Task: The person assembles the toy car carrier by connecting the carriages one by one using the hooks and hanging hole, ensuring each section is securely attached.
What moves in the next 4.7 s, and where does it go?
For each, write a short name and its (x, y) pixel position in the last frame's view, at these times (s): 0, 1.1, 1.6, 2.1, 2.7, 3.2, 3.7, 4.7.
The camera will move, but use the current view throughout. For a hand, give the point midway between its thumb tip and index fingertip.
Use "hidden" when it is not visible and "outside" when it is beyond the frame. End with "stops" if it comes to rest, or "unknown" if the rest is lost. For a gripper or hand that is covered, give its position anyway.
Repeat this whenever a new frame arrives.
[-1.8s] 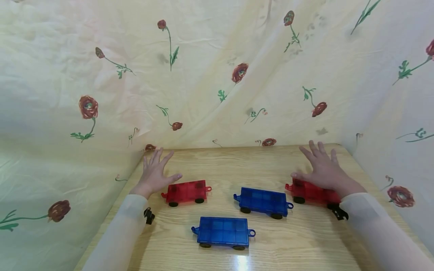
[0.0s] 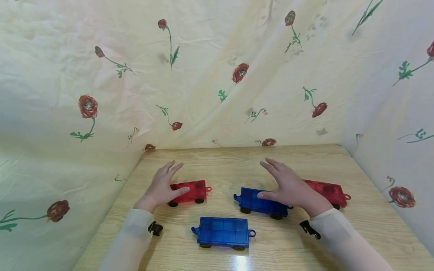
red toy carriage: (187, 192) (187, 192) (187, 192) (187, 192) (186, 191) (186, 192) (181, 191) (173, 189)
blue toy carriage: (223, 232) (223, 232) (223, 232) (223, 232) (223, 232) (222, 231) (222, 227) (221, 213)
left hand: (193, 176) (200, 186) (200, 189) (201, 192) (200, 192) (199, 192) (194, 190) (187, 188)
right hand: (266, 178) (239, 201) (232, 218) (230, 227) (232, 234) (231, 234) (230, 228) (230, 214)

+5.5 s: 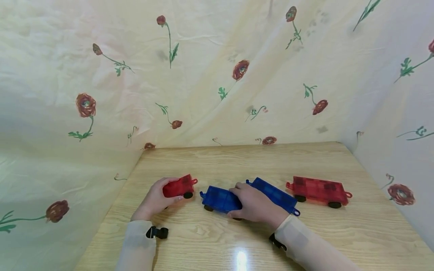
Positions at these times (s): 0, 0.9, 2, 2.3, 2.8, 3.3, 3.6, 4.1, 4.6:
red toy carriage: (174, 188) (181, 192) (181, 192) (180, 192) (179, 193) (180, 195) (179, 196) (175, 199) (169, 200)
blue toy carriage: (227, 201) (227, 199) (227, 199) (227, 199) (227, 199) (227, 199) (226, 200) (223, 201) (215, 201)
left hand: (188, 188) (195, 192) (195, 193) (194, 194) (194, 194) (194, 196) (193, 197) (189, 200) (183, 201)
right hand: (235, 203) (236, 201) (235, 201) (235, 201) (236, 201) (236, 202) (236, 202) (238, 201) (255, 193)

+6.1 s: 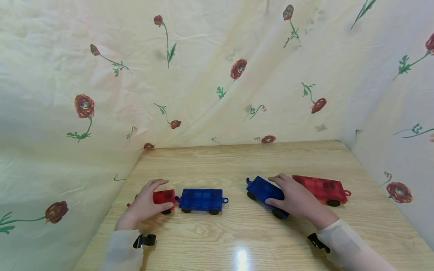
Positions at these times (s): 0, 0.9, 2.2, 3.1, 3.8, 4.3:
blue toy carriage: (272, 196) (272, 196) (271, 196) (266, 198) (263, 201) (259, 206)
left hand: (178, 193) (207, 193) (221, 201) (221, 204) stops
right hand: (274, 190) (272, 195) (273, 195) (270, 198) (267, 201) (264, 206)

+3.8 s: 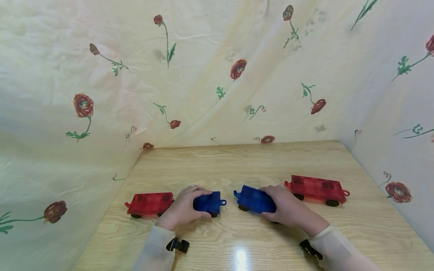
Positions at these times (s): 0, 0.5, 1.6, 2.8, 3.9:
blue toy carriage: (262, 202) (258, 206) (255, 211) stops
right hand: (267, 202) (263, 206) (259, 211) stops

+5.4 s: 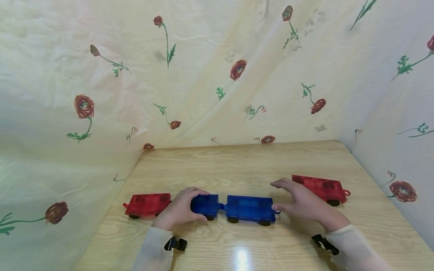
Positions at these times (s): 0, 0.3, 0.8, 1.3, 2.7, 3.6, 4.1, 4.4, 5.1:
red toy carriage: (149, 205) (146, 205) (142, 205) (139, 206) stops
blue toy carriage: (197, 205) (195, 205) (191, 205) (187, 204) (187, 205) (187, 205) (187, 205) (187, 205) (182, 206)
blue toy carriage: (250, 209) (247, 208) (243, 208) (238, 208) (238, 208) (238, 208) (239, 208) (239, 208) (234, 208)
red toy carriage: (319, 189) (319, 189) (319, 189) (317, 188) (316, 190) (309, 193) (305, 195) (304, 196) (299, 198)
left hand: (216, 206) (213, 206) (209, 205) (206, 205) (216, 199) (244, 200) (256, 207) (256, 209) (251, 209)
right hand: (278, 195) (292, 187) (311, 182) (316, 186) (316, 190) (309, 192) (305, 194) (304, 195) (300, 197)

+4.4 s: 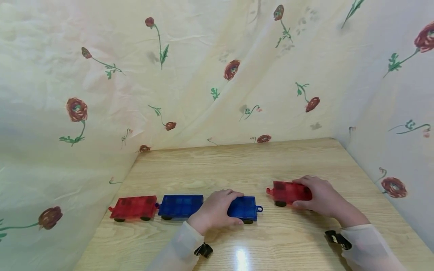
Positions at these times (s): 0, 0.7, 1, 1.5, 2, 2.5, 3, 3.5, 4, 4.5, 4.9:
red toy carriage: (298, 194) (294, 196) (292, 197) (289, 198) (287, 199) (285, 201) stops
right hand: (299, 193) (295, 195) (293, 196) (291, 197) (289, 199) (286, 200) stops

